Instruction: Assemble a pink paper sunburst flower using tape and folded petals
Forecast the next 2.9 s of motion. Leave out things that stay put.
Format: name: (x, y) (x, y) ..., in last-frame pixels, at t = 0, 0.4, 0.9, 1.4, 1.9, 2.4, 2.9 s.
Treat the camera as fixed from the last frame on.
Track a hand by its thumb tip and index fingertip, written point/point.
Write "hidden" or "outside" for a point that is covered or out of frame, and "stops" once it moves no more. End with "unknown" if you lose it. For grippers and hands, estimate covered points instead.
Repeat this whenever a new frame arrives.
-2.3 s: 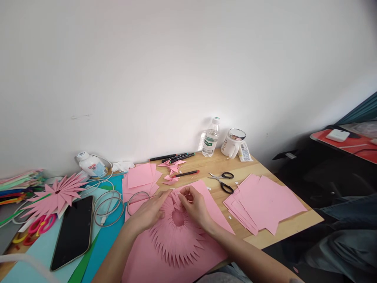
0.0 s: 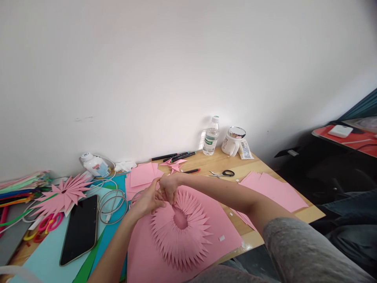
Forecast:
left hand: (167, 203)/(163, 178) (169, 205)/(159, 173) (167, 203)/(159, 173) (166, 204)/(158, 173) (167, 203)/(156, 172) stops

